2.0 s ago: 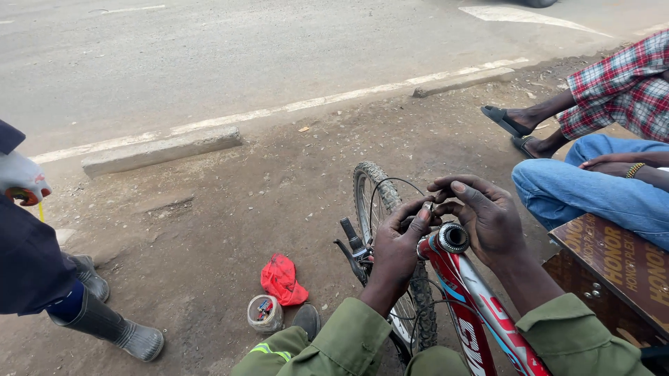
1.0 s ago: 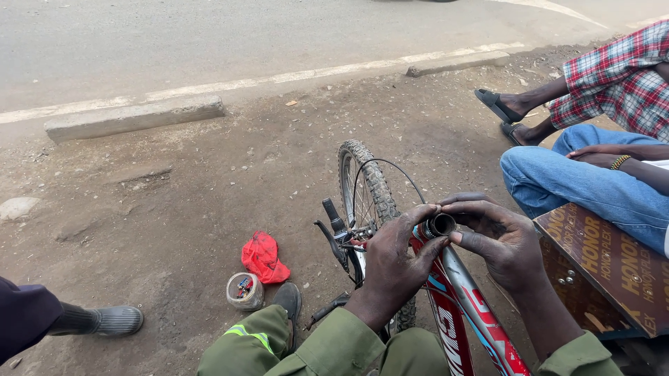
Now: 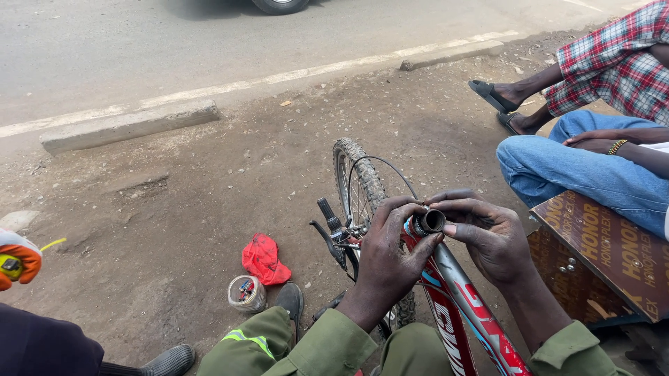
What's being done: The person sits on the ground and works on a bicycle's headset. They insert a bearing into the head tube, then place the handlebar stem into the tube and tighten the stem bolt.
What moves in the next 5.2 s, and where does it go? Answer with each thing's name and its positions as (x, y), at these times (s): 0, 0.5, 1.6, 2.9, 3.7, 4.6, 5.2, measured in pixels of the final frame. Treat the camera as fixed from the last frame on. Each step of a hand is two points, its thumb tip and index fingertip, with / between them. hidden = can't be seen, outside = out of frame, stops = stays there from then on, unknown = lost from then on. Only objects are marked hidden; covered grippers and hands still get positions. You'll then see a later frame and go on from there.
right hand: (445, 228)/(437, 208) (448, 224)/(433, 203) (447, 227)/(434, 207) (447, 230)/(433, 206) (450, 227)/(437, 208) (435, 239)/(431, 205) (434, 234)/(426, 205)

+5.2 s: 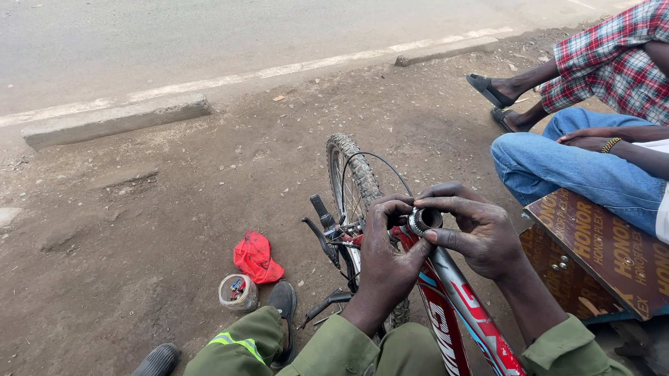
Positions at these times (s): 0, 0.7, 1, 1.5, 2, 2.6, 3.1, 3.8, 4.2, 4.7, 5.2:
left hand: (430, 232)/(410, 212) (436, 238)/(412, 207) (436, 238)/(409, 209) (426, 244)/(411, 214) (416, 244)/(416, 211) (429, 231)/(404, 191) (434, 234)/(407, 187) (415, 214)/(390, 171) (451, 237)/(398, 171) (441, 245)/(412, 183) (416, 219)/(399, 175)
right hand: (428, 235)/(420, 205) (424, 236)/(427, 207) (424, 237)/(425, 207) (426, 240)/(419, 207) (443, 242)/(430, 210) (486, 213)/(427, 197) (504, 229)/(409, 203) (508, 218)/(404, 206) (501, 210)/(393, 194) (510, 212)/(415, 198) (512, 220)/(428, 217)

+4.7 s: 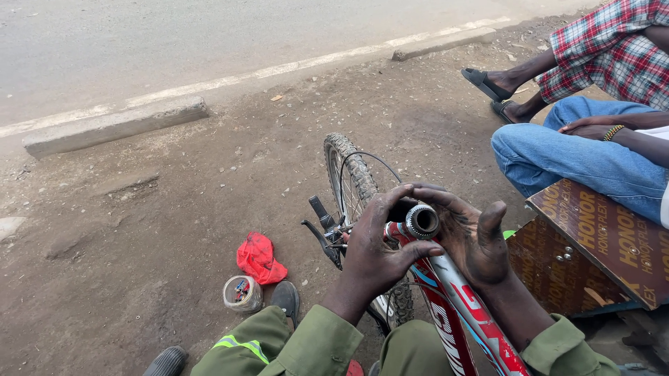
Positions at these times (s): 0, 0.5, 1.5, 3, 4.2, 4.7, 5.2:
left hand: (438, 244)/(407, 183) (413, 219)/(394, 175) (444, 244)/(395, 174) (445, 239)/(396, 180) (481, 228)/(458, 208) (493, 214)/(467, 202) (363, 194)/(381, 168)
right hand: (506, 209)/(411, 197) (508, 217)/(424, 216) (496, 216)/(392, 199) (483, 196)/(394, 232) (509, 186)/(434, 187) (511, 169)/(413, 158) (511, 173)/(395, 181)

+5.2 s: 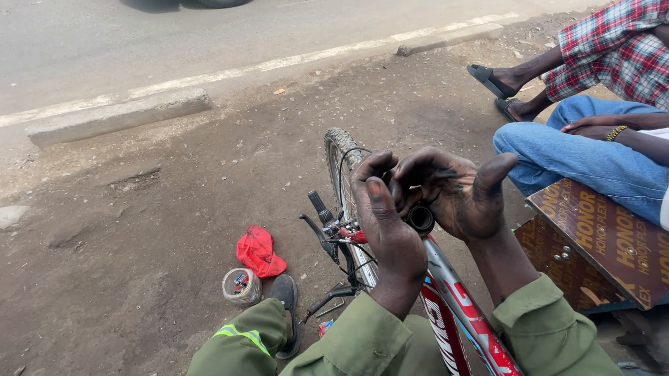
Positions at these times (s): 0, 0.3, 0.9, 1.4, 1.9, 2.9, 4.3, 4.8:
black handlebar with stem: (344, 252) (344, 252) (344, 252) (344, 252) (344, 252) (344, 252) (302, 240) (269, 187)
left hand: (363, 187)/(382, 162) (345, 172)/(402, 159) (373, 178)/(411, 202) (370, 177)/(391, 204) (375, 184)/(397, 207) (390, 180)/(417, 200) (310, 218)/(315, 211) (316, 165)/(310, 149)
right hand: (510, 170)/(395, 175) (478, 218)/(379, 213) (418, 157)/(388, 177) (371, 224)/(380, 230) (382, 162)/(378, 201) (411, 155)/(402, 195) (485, 151)/(458, 171) (429, 146)/(422, 158)

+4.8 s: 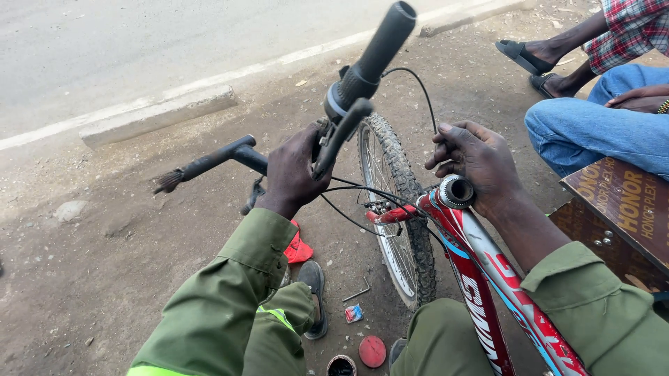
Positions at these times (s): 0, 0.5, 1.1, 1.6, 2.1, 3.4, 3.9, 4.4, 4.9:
black handlebar with stem: (287, 172) (317, 135) (381, 95) (429, 82) (447, 87) (425, 74) (420, 56) (454, 63) (419, 75)
left hand: (332, 151)/(324, 135) (410, 125)/(399, 92) (443, 109)/(469, 99) (494, 114)/(535, 54) (351, 90)/(382, 122) (369, 53)/(369, 34) (354, 12)/outside (391, 67)/(381, 60) (471, 114)/(455, 113)
right hand: (441, 126)/(436, 138) (419, 153)/(412, 118) (495, 108)/(471, 92) (512, 76)/(505, 74) (543, 94)/(528, 111) (555, 52)/(479, 87) (464, 102)/(457, 42) (489, 56)/(496, 25) (468, 59)/(470, 38)

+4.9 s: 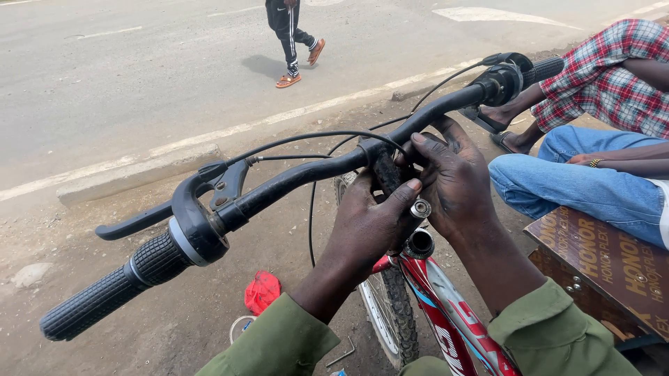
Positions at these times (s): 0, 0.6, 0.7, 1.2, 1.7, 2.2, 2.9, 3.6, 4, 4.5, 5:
black handlebar with stem: (374, 149) (334, 133) (337, 134) (338, 141) (307, 132) (309, 121) (381, 133) (459, 103) (453, 110) (414, 100) (400, 108)
left hand: (420, 182)/(409, 179) (357, 138)/(354, 146) (358, 142)/(359, 144) (362, 175)/(366, 151) (334, 149)/(328, 125) (331, 135)/(343, 116) (412, 185)/(414, 156) (355, 215)/(367, 213) (318, 186)/(293, 120) (273, 174)/(278, 105) (211, 135)/(254, 111)
right hand: (414, 136)/(415, 120) (387, 258)/(386, 227) (379, 269)/(376, 226) (392, 216)/(388, 210) (386, 217)/(383, 212) (377, 207)/(373, 193) (397, 182)/(413, 201) (446, 164)/(452, 187) (445, 174)/(450, 202) (455, 156)/(435, 186) (470, 159)/(394, 142)

